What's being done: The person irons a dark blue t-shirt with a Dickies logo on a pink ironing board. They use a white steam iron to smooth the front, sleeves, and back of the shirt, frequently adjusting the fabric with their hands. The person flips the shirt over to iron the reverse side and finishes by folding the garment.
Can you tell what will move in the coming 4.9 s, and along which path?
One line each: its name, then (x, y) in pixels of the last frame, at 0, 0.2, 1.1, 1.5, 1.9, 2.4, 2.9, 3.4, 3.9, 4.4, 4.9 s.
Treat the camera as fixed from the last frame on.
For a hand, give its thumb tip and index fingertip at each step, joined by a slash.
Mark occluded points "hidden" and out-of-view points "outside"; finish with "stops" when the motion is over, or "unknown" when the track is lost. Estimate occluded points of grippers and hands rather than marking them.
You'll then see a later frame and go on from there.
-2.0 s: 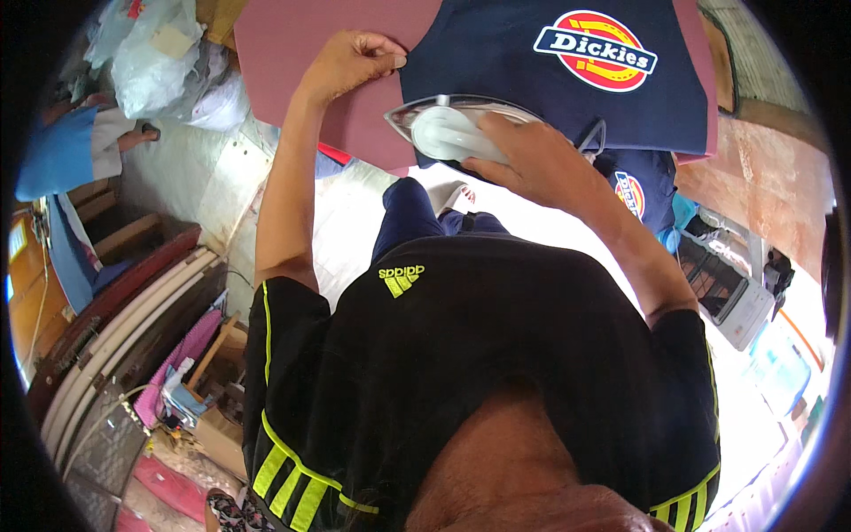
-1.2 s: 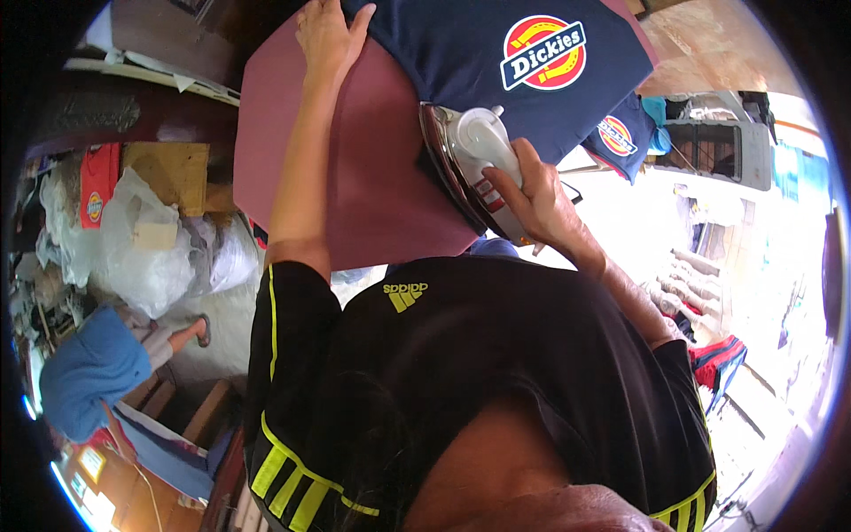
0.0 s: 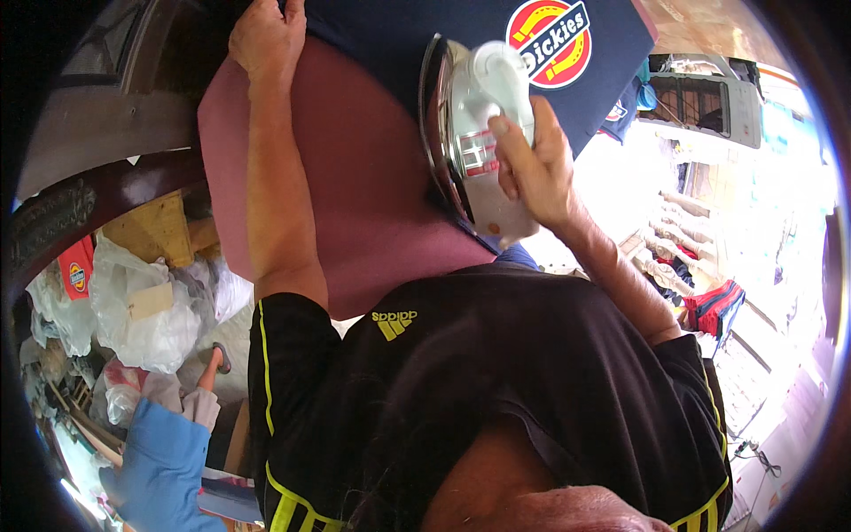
white steam iron: (481, 140) (471, 122) (612, 177) (644, 103) outside (619, 2) outside outside outside stops
navy Dickies sleeveless shirt: (548, 45) (550, 47) (495, 37) (536, 42) (536, 42) (536, 42) (536, 42) (536, 42) (528, 41) (540, 42) (557, 74)
left hand: outside outside outside (500, 114)/(463, 77) (502, 126)/(468, 87) (509, 131)/(466, 93) (488, 132)/(445, 106) (466, 134)/(423, 128) (430, 193)/(393, 224) (424, 228)/(426, 229) (499, 108)/(480, 103)
right hand: (492, 124)/(503, 128) (478, 102)/(491, 110) (622, 185)/(624, 166) (657, 97)/(661, 89) outside outside outside outside (614, 14)/(618, 4) (627, 18)/(629, 21) outside

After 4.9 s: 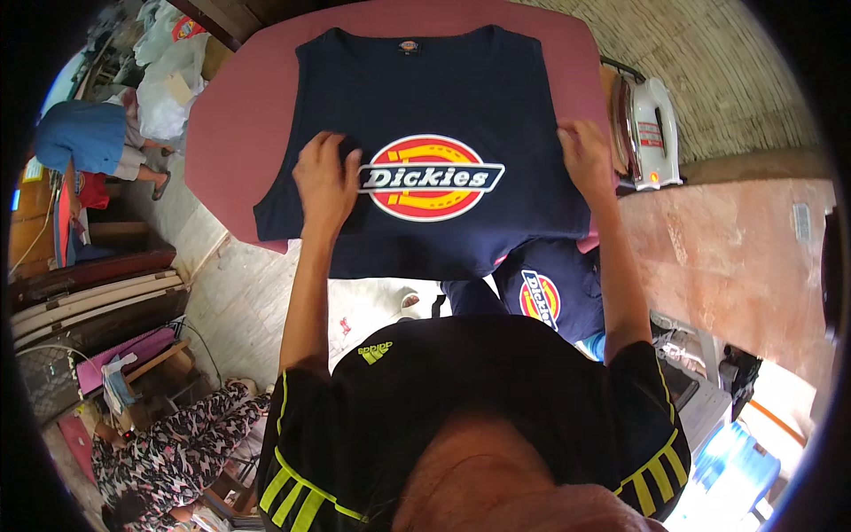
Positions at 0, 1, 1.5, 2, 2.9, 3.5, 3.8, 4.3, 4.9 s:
white steam iron: (649, 133) (649, 133) (649, 133) (649, 133) (649, 133) (646, 140) (657, 151) (564, 174) (557, 100)
left hand: (349, 153)/(335, 135) (325, 28)/(316, 30) (366, 84)/(344, 48) (505, 119)/(514, 82) (520, 55)/(522, 31) (518, 55)/(522, 31) (519, 54)/(521, 31) (530, 48)/(519, 32) (506, 35)/(504, 29)
right hand: (565, 132)/(565, 124) (344, 34)/(345, 23) (424, 5)/outside (542, 41)/(548, 41) (580, 201)/(586, 183) (657, 107)/(658, 119) (660, 112)/(662, 126) (574, 142)/(587, 152) (567, 47)/(581, 55)

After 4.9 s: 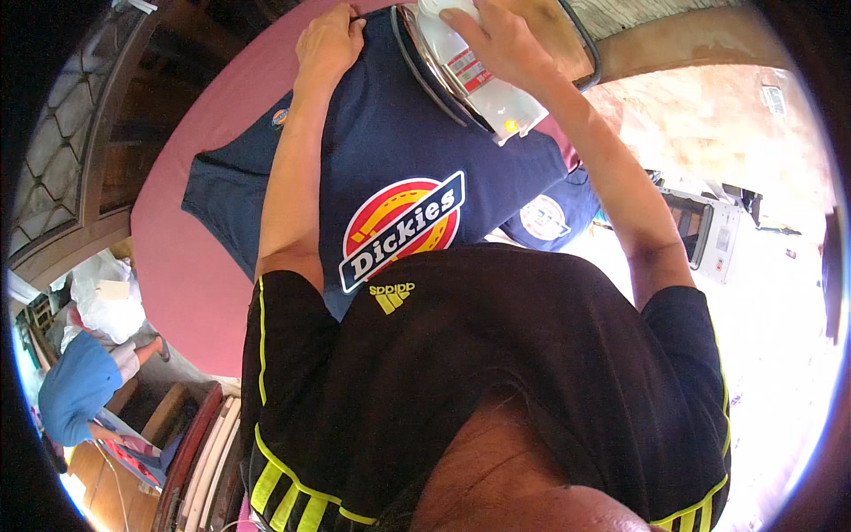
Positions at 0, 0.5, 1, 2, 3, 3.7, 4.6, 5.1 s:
white steam iron: (468, 69) (443, 52) (438, 47) (439, 98) (331, 152) (243, 141) (311, 71) (346, 84)
left hand: (358, 22)/(350, 15) (342, 24)/(340, 20) (337, 25)/(336, 23) (267, 169)/(214, 173) (222, 165)/(186, 156) (197, 174)/(192, 178) (189, 185)/(186, 188) (187, 196)/(184, 199)
right hand: (448, 10)/(462, 2) (408, 2)/(436, 4) outside/(431, 2) (428, 93)/(420, 67) (308, 172)/(291, 144) (174, 143)/(202, 111) (233, 62)/(267, 54) (301, 80)/(311, 62)

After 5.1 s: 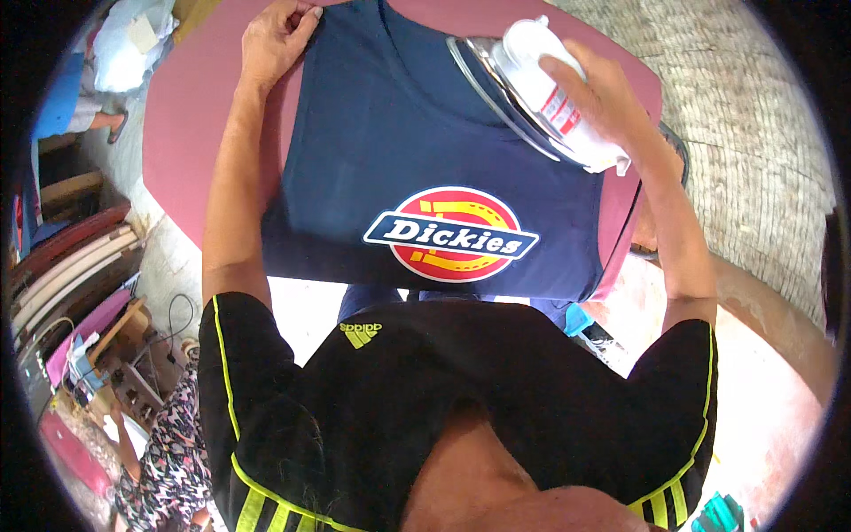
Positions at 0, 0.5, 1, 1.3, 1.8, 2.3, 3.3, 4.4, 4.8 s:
white steam iron: (545, 96) (522, 86) (393, 46) (408, 47) (405, 21) (308, 160) (624, 129) (503, 133) (492, 129)
navy Dickies sleeveless shirt: (449, 221) (451, 217) (450, 222) (446, 221) (440, 229) (437, 239) (459, 222) stops
left hand: (318, 12)/(308, 12) (322, 5)/(312, 6) (294, 62)/(284, 59) (270, 204)/(257, 211) (255, 205)/(245, 212) (245, 225)/(231, 220) (457, 213)/(446, 171) (347, 61)/(355, 32) (349, 61)/(361, 33)
right hand: (543, 61)/(546, 55) (513, 42)/(513, 43) outside outside/(393, 0) outside (319, 150)/(306, 115) (626, 73)/(640, 51) (499, 132)/(521, 98) (487, 132)/(502, 95)

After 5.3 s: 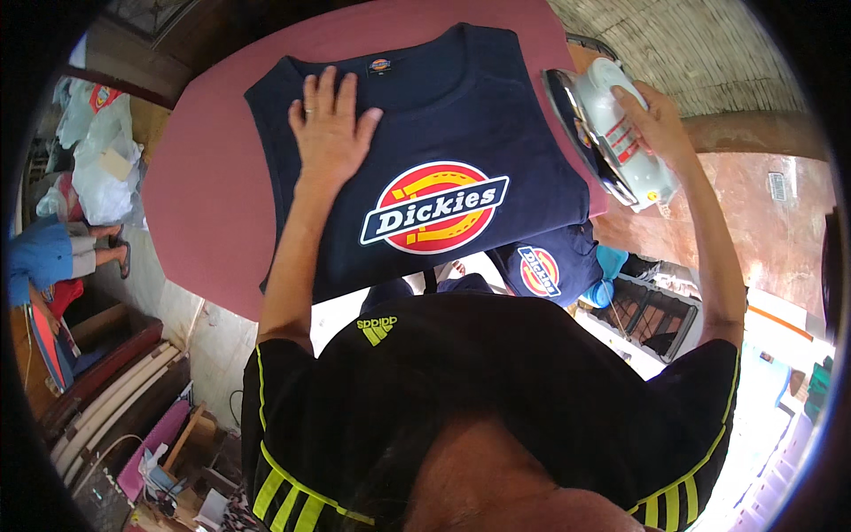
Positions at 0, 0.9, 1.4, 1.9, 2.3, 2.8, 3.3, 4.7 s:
white steam iron: (612, 136) (550, 122) (541, 108) (540, 124) (540, 125) (541, 132) (542, 77) (552, 145)
left hand: (374, 111)/(348, 76) (466, 37)/(459, 22) (467, 28)/(457, 24) (465, 26)/(456, 24) (464, 26)/(454, 26) (473, 34)/(462, 27) (464, 37)/(460, 26) (476, 23)/(471, 18)
right hand: (610, 92)/(611, 90) (557, 99)/(558, 81) (540, 77)/(549, 57) (542, 113)/(544, 92) (533, 102)/(542, 77) (537, 104)/(548, 88) (541, 29)/(553, 21) (548, 117)/(554, 110)

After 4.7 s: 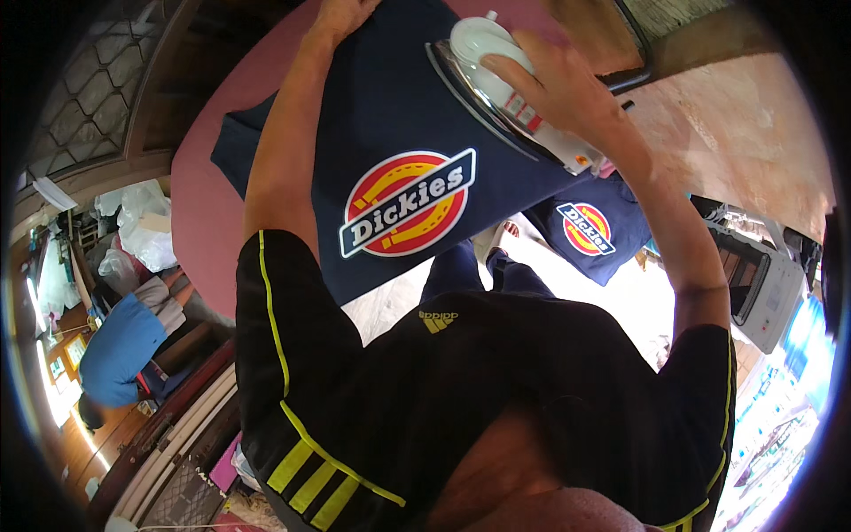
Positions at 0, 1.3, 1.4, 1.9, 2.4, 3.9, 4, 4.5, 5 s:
white steam iron: (512, 96) (509, 55) (521, 59) (620, 33) (603, 10) hidden hidden hidden hidden
navy Dickies sleeveless shirt: (406, 194) (399, 198) (399, 198) (399, 198) (405, 195) (505, 314) (537, 359) (592, 296) (619, 215)
left hand: outside (308, 154)/(278, 144) (300, 167)/(271, 160) (307, 279)/(280, 286) (301, 284)/(275, 289) (304, 395)/(286, 393) (309, 411)/(289, 408) (511, 218)/(518, 209) (513, 178)/(507, 171)
right hand: (487, 65)/(503, 51) (472, 19)/(478, 6) (491, 23)/(496, 10) outside/(611, 0) outside (691, 324)/(689, 304) (699, 372)/(708, 355) (713, 350)/(718, 340) (655, 319)/(659, 315)

